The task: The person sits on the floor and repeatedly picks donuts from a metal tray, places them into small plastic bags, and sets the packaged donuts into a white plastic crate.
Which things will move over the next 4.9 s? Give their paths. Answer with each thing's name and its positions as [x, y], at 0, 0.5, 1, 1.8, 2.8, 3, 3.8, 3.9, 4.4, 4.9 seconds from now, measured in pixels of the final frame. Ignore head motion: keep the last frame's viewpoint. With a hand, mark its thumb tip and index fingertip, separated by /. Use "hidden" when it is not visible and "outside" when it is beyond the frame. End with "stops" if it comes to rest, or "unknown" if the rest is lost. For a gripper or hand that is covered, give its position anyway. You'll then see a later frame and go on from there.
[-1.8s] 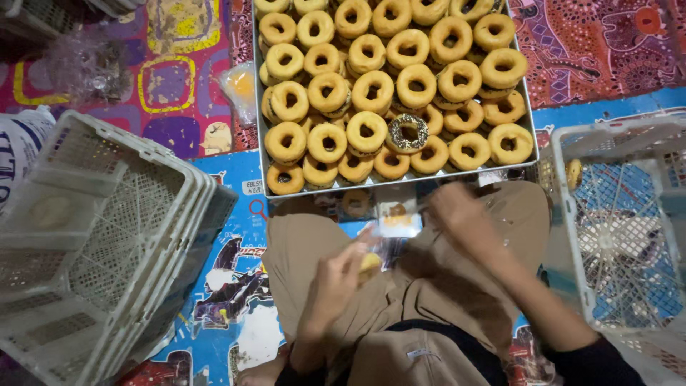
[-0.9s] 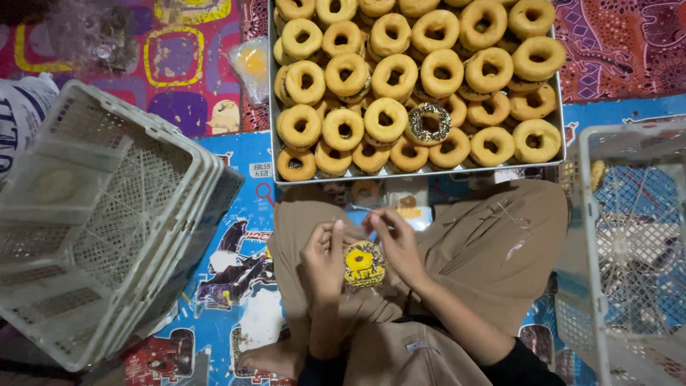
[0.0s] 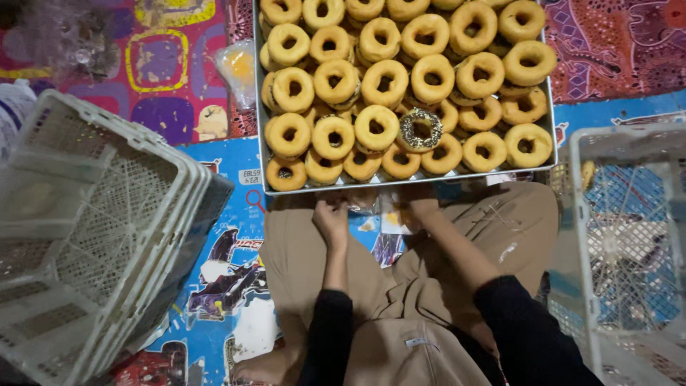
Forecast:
chocolate sprinkle donut: [420, 130] [420, 130] [420, 130] [404, 215] [338, 215] [386, 245] [401, 280] [376, 267] [379, 250] [334, 239]
clear bag with yellow logo: hidden [395, 212] [415, 228] [328, 200] [343, 217] [387, 246] [401, 275] [377, 264] [380, 251] [334, 236]
left hand: [345, 204]/[336, 204] [384, 200]/[365, 193] [392, 249]/[387, 208] [292, 199]/[310, 180] [341, 229]/[362, 183] [347, 223]/[350, 195] [389, 267]/[392, 258] [372, 261]/[380, 242] [352, 261]/[333, 229] [315, 226]/[313, 228]
right hand: [394, 200]/[398, 189] [407, 211]/[408, 208] [404, 265]/[403, 230] [408, 234]/[421, 194] [381, 271]/[387, 273] [395, 268]/[392, 255] [429, 253]/[427, 234] [470, 217]/[466, 206] [363, 259]/[372, 210] [356, 223]/[355, 224]

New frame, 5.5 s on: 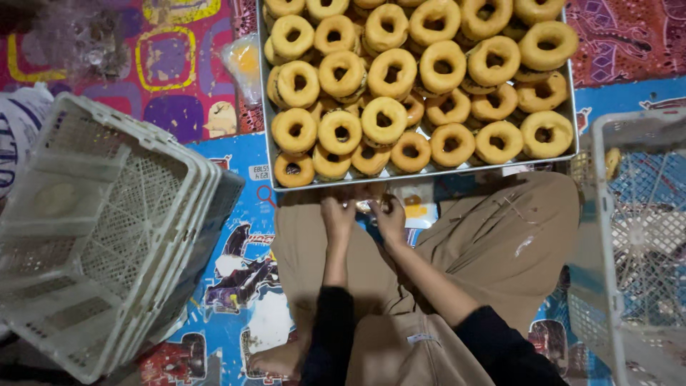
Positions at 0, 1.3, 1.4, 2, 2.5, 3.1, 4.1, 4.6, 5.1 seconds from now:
chocolate sprinkle donut: [384, 119] [384, 119] [384, 119] [384, 119] [384, 119] [384, 119] [339, 209] [354, 215] [404, 281]
clear bag with yellow logo: hidden hidden hidden [411, 197] [415, 209] [306, 210] [333, 207] [353, 215] [400, 276]
bunch of bagged donuts: hidden [667, 144] [661, 145] [646, 165] stops
left hand: [353, 199]/[342, 205] [379, 230]/[389, 220] [374, 231]/[385, 223] [395, 245]/[399, 233] [421, 211]/[417, 199] [279, 204]/[288, 193] [303, 210]/[312, 178] [340, 210]/[346, 187] [385, 259]/[385, 241]
right hand: [368, 199]/[380, 194] [653, 129]/outside [655, 129]/outside [413, 187]/[421, 173] [427, 229]/[422, 218] [364, 198]/[361, 179] [364, 239]/[353, 206] [386, 250]/[368, 243] [383, 257]/[377, 239]

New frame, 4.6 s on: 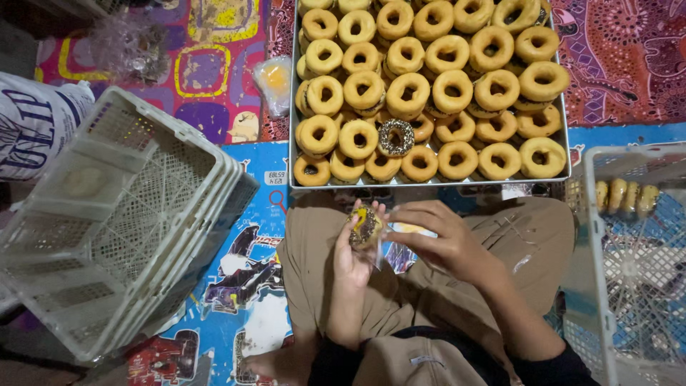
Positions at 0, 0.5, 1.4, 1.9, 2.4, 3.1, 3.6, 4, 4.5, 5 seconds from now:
chocolate sprinkle donut: [364, 226] [412, 289] [370, 233] [387, 280] [345, 224] [359, 214] [370, 208] stops
chocolate sprinkle donut: [396, 137] [396, 137] [396, 137] [396, 137] [396, 137] [396, 137] [396, 137] [396, 137] [397, 154] [355, 220]
clear bag with yellow logo: [364, 226] [409, 284] [370, 233] [388, 279] [345, 226] [359, 215] [370, 208] stops
clear bag with yellow logo: hidden hidden hidden hidden hidden [406, 221] [434, 236] [363, 233] [316, 218] [350, 219]
left hand: [354, 217]/[361, 197] [394, 268]/[395, 251] [349, 240]/[344, 215] [367, 233]/[371, 244] [329, 224]/[327, 224] [364, 206]/[363, 200] [438, 242]/[441, 239] [336, 214]/[350, 212] [297, 214]/[307, 204] [331, 217]/[337, 187]
right hand: [401, 249]/[386, 239] [398, 255]/[393, 238] [440, 247]/[431, 207] [393, 250]/[384, 240] [372, 232]/[368, 231] [408, 199]/[410, 189] [434, 255]/[427, 238] [380, 280]/[370, 255] [395, 174]/[413, 149] [372, 243]/[374, 210]

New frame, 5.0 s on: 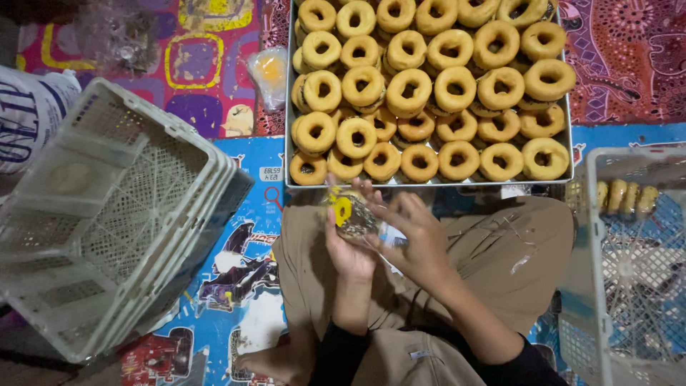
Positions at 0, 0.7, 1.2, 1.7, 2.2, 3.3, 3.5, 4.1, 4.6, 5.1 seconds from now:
chocolate sprinkle donut: [355, 214] [399, 260] [402, 288] [370, 249] [388, 253] hidden hidden hidden hidden hidden
chocolate sprinkle donut: [356, 137] [356, 137] [356, 137] [356, 137] [356, 137] [356, 137] [356, 137] [356, 137] [352, 134] [365, 234]
clear bag with yellow logo: [349, 212] [399, 260] [400, 284] [370, 247] [385, 251] hidden hidden hidden hidden hidden
clear bag with yellow logo: hidden hidden hidden hidden hidden [403, 218] [403, 217] [428, 209] [297, 222] [330, 209]
left hand: [329, 210]/[335, 178] [356, 217]/[367, 200] [396, 262]/[398, 261] [352, 247]/[357, 217] [356, 236]/[355, 223] [348, 206]/[346, 203] [356, 206]/[354, 202] [449, 252]/[453, 226] [273, 216]/[284, 211] [305, 208]/[317, 192]
right hand: [372, 238]/[374, 203] [389, 262]/[385, 249] [406, 262]/[386, 236] [464, 211]/[466, 197] [379, 251]/[383, 213] [408, 212]/[415, 201] [405, 198]/[408, 187] [433, 247]/[430, 215] [339, 151]/[366, 118] [372, 254]/[379, 219]

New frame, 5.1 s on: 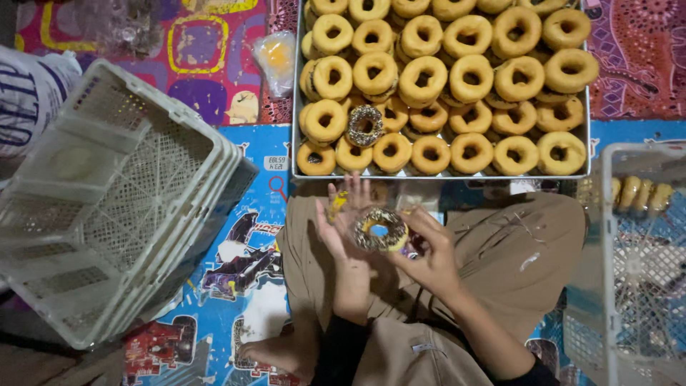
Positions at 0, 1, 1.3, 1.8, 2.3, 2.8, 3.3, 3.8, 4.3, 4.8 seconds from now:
chocolate sprinkle donut: [379, 231] [418, 282] [419, 277] [371, 219] [384, 267] [348, 235] [374, 208] hidden hidden hidden
clear bag with yellow logo: [343, 204] [415, 276] [416, 273] [369, 219] [383, 267] [347, 238] [373, 208] hidden hidden hidden
bunch of bagged donuts: hidden hidden hidden hidden hidden hidden hidden [375, 199] [381, 198] [381, 281]
left hand: [318, 201]/[331, 186] [407, 250]/[418, 242] [403, 253]/[408, 243] [340, 223]/[334, 196] [365, 227]/[368, 234] [331, 241]/[330, 240] [363, 202]/[349, 197] [375, 196]/[371, 192] [380, 196]/[372, 191] [371, 281]/[360, 243]
right hand: [387, 251]/[397, 215] [411, 248]/[416, 231] [423, 260]/[406, 231] [455, 228]/[455, 189] [384, 242]/[379, 221] [366, 236]/[369, 245] [378, 210]/[382, 204] [380, 202]/[389, 204] [379, 206]/[400, 197] [375, 304]/[372, 255]

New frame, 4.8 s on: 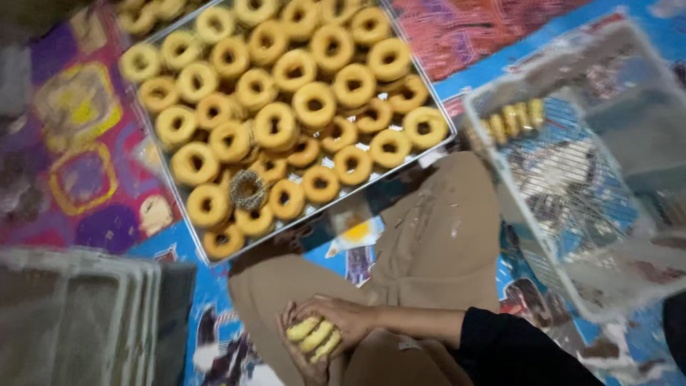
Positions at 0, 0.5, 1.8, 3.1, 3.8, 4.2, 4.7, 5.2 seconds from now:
chocolate sprinkle donut: [248, 190] [248, 190] [248, 190] [248, 190] [248, 190] [243, 197] [289, 279] [261, 280]
clear bag with yellow logo: hidden hidden hidden [338, 245] [284, 292] [235, 309] [258, 291] [241, 295]
bunch of bagged donuts: [314, 336] [588, 87] [561, 95] [490, 153] [490, 153] hidden hidden hidden
left hand: [307, 339]/[288, 304] [338, 275]/[322, 250] [333, 278]/[326, 265] [309, 249]/[307, 245] [259, 320]/[253, 294] [214, 319]/[215, 308] [233, 300]/[242, 275] [225, 305]/[229, 270]
right hand: [324, 355]/[298, 313] [552, 107]/[601, 75] [582, 91]/[572, 91] [336, 239]/[329, 234] [303, 350]/[273, 308] [217, 238]/[238, 193] [284, 308]/[281, 251] [276, 326]/[245, 331]

